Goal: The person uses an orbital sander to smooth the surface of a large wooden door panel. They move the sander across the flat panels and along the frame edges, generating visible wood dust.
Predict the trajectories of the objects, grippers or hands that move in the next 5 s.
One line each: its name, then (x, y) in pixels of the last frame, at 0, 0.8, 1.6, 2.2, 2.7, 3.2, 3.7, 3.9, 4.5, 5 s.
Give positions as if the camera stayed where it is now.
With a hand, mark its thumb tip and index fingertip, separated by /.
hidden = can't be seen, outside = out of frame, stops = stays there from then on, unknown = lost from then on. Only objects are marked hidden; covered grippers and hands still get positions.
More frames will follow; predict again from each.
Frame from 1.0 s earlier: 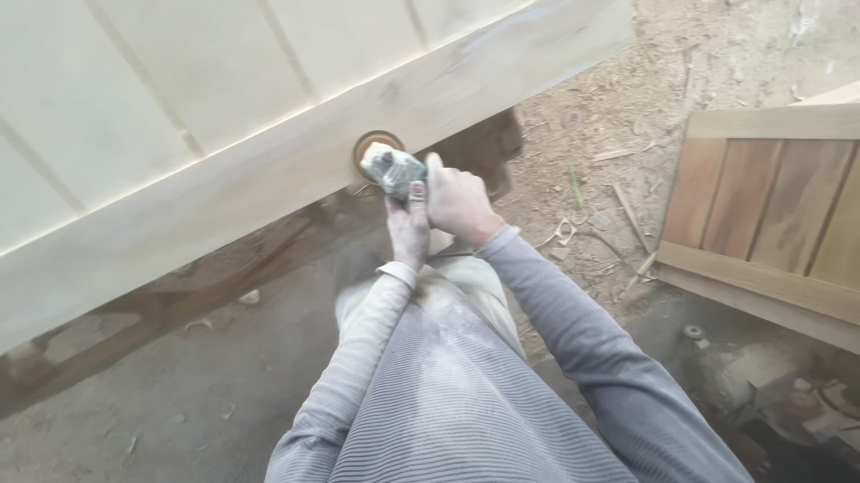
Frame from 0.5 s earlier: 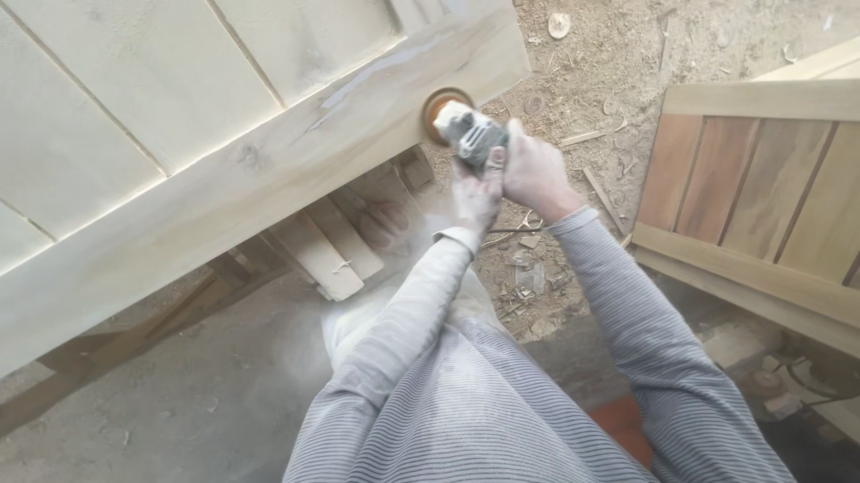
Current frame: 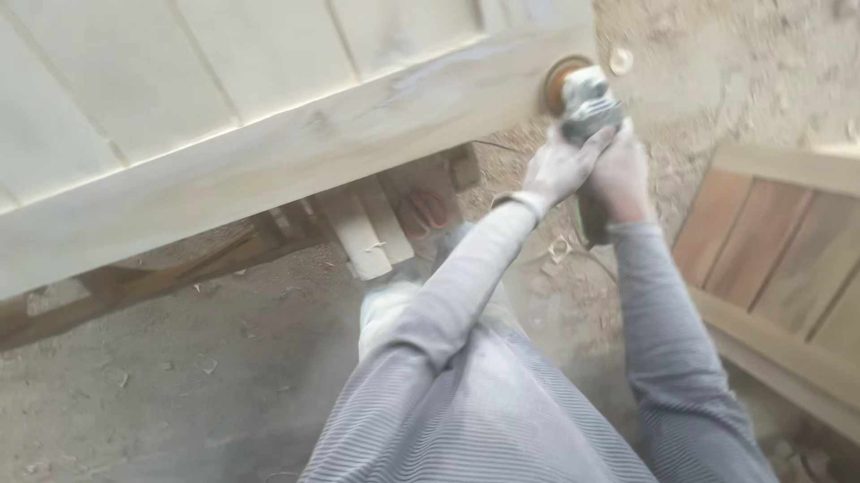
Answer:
green handheld disc sander: (590, 110) (484, 135) (600, 20) (414, 134) outside outside outside outside hidden hidden
black power cord: (601, 266) (601, 266) (601, 266) (601, 266) (601, 266) (601, 266) (764, 87) (697, 85) outside outside
left hand: (602, 128)/(559, 117) (504, 148)/(482, 135) (623, 37)/(581, 53) (445, 142)/(440, 128) outside (684, 1)/(653, 17) (696, 71)/(672, 50) (573, 189)/(567, 192) (610, 133)/(598, 151) outside
right hand: (584, 126)/(599, 123) (499, 153)/(517, 139) (620, 40)/(640, 22) (444, 141)/(461, 118) outside outside outside outside unknown

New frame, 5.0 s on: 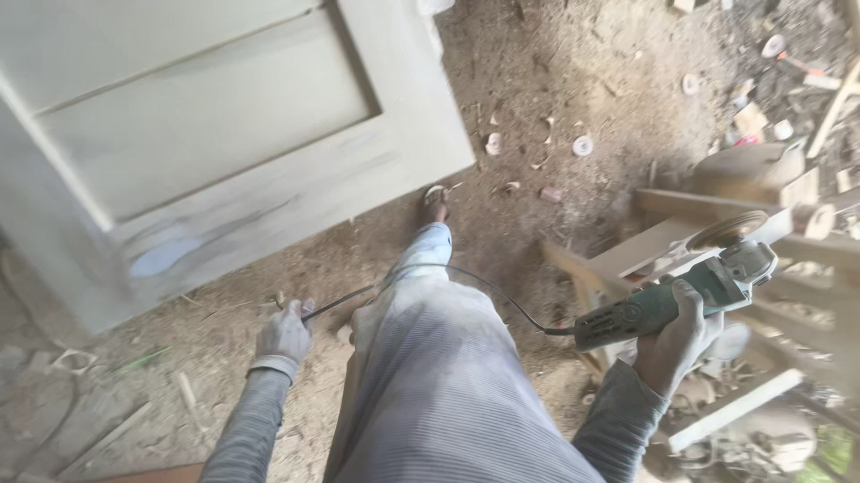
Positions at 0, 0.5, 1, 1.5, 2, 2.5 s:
green handheld disc sander: (692, 291) outside outside outside outside (559, 79)
black power cord: (443, 267) (507, 132) outside outside outside outside
left hand: (313, 308)/(303, 317) (460, 234)/(455, 240) outside outside outside (588, 76)/(566, 92)
right hand: (682, 285)/(702, 271) outside outside outside outside (580, 71)/(576, 61)

